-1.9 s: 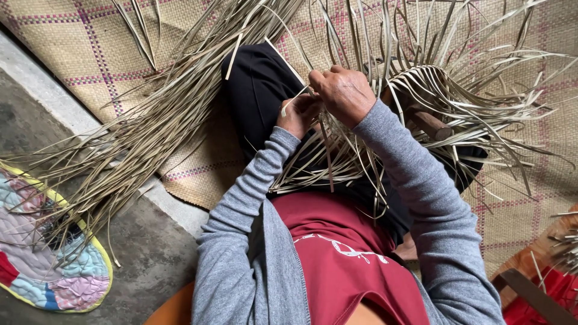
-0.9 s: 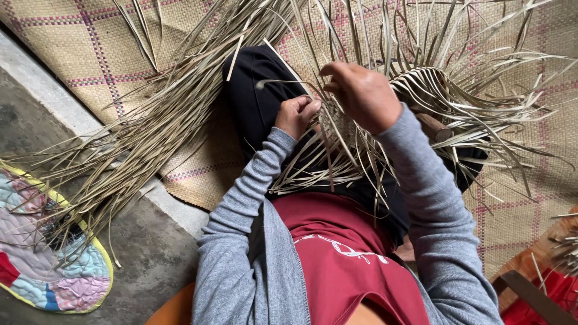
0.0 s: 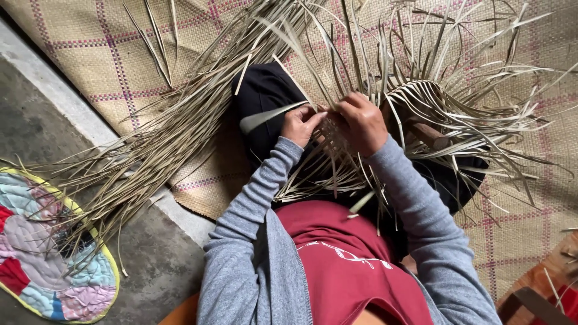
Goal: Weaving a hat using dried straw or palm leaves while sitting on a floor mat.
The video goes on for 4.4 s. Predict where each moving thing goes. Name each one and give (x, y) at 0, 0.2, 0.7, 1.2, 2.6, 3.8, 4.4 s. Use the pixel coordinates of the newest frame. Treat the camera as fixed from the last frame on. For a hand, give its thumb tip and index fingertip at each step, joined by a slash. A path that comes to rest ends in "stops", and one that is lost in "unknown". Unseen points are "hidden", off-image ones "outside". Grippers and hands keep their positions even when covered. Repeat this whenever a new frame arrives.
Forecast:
partly woven straw hat: (388, 126) (387, 124) (385, 122) (393, 125) (403, 134) stops
left hand: (325, 112)/(322, 114) (329, 110)/(323, 117) (332, 94)/(326, 111) (314, 112)/(318, 103) (255, 68)/(252, 72) (230, 81)/(230, 81) outside
right hand: (330, 111)/(330, 111) (335, 134)/(337, 131) (328, 152)/(349, 109) (373, 151)/(388, 121) (432, 140)/(452, 128) (409, 148)/(427, 135) (408, 151)/(428, 131)

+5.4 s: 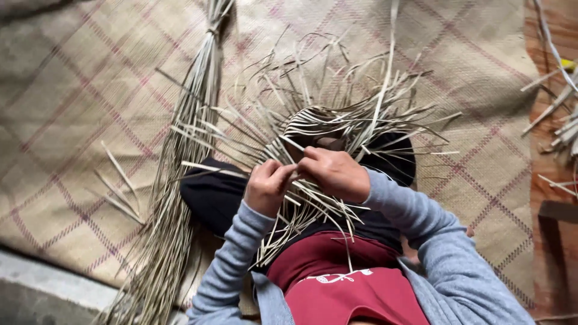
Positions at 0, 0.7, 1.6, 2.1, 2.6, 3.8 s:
long single straw strip: (372, 126) (277, 157) (335, 126) (295, 153) (266, 170) (296, 238)
left hand: (297, 175)/(294, 166) (185, 246)/(198, 247) (306, 179)/(315, 172) (250, 181)/(256, 176) (161, 227)/(161, 226) (290, 247)/(295, 226)
right hand: (299, 174)/(307, 171) (352, 83)/(358, 88) (344, 157)/(333, 150) (347, 131)/(342, 128) (389, 111)/(390, 110) (314, 235)/(308, 236)

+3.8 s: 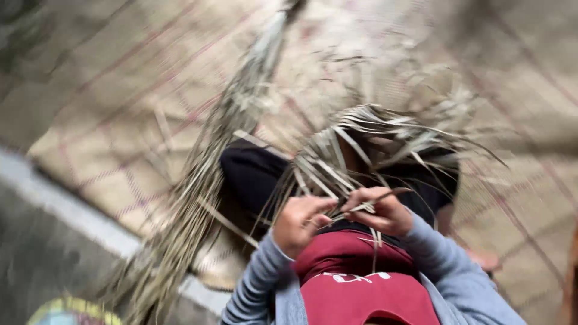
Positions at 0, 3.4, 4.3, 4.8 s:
long single straw strip: (334, 212) (345, 98) (339, 95) (338, 92)
left hand: (328, 218)/(336, 201) (314, 176)/(324, 174) (311, 179)/(321, 173) (299, 184)/(309, 178)

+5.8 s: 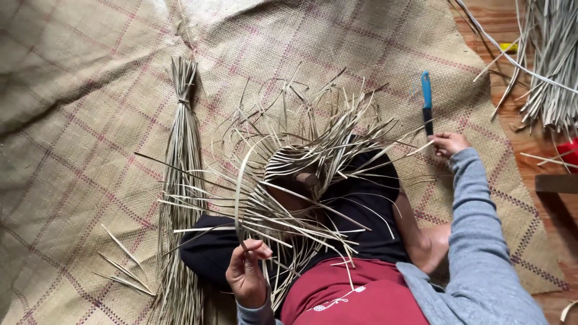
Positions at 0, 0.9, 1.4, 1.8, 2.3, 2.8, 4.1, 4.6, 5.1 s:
long single straw strip: (240, 173) (233, 197) (235, 194) (297, 177) (278, 160) (274, 170) (283, 145) (270, 152) (282, 147)
blue-handled knife: (427, 104) (333, 60) (268, 3) (248, 7) (248, 7) hidden hidden hidden hidden
left hand: (250, 253)/(260, 244) (246, 263)/(255, 252) (252, 261)/(259, 251) (300, 253)/(306, 239) (293, 236)/(296, 229) (240, 273)/(246, 270) (210, 230)/(209, 222) (203, 219)/(204, 216) (211, 220)/(207, 220)
right hand: (430, 137)/(429, 136) (358, 71)/(356, 72) (315, 38)/(315, 27) (309, 207)/(302, 215) (278, 186)/(274, 199) (301, 46)/(284, 47) (349, 62)/(356, 65) unknown

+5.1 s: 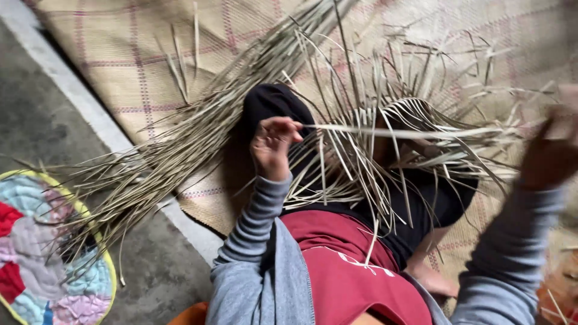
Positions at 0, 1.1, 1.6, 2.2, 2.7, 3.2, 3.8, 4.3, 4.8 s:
long single straw strip: (415, 135) (326, 139) (317, 142) (341, 125) (413, 96) (417, 91) (400, 95) stops
left hand: (293, 126)/(289, 123) (280, 161)/(282, 161) (257, 144)/(263, 134) (327, 135)/(323, 133) (326, 135)/(324, 137) (329, 134)/(325, 137) (330, 134)/(327, 136) (325, 135)/(327, 135) (327, 139)/(331, 135)
right hand: (554, 104)/outside (366, 123)/(366, 122) (358, 121)/(359, 117) (359, 124)/(359, 118) (514, 40)/(516, 57) unknown

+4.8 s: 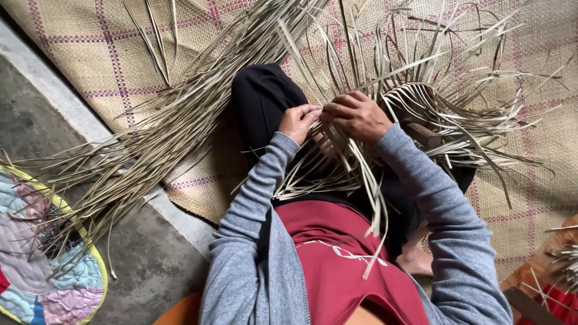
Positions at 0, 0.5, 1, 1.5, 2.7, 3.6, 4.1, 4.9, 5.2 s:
long single straw strip: (402, 70) (411, 77) (410, 70) (411, 73) (413, 76) (419, 81) hidden hidden hidden
left hand: (318, 114)/(323, 110) (318, 114)/(324, 111) (325, 108)/(327, 109) (327, 107)/(326, 107) (332, 108)/(332, 106) (336, 111)/(328, 110) stops
right hand: (325, 117)/(328, 118) (324, 97)/(327, 94) (331, 106)/(335, 107) (333, 107)/(336, 110) (337, 96)/(338, 89) (353, 87)/(356, 89) (348, 133)/(346, 131) (346, 138)/(346, 138) (374, 168)/(373, 172)

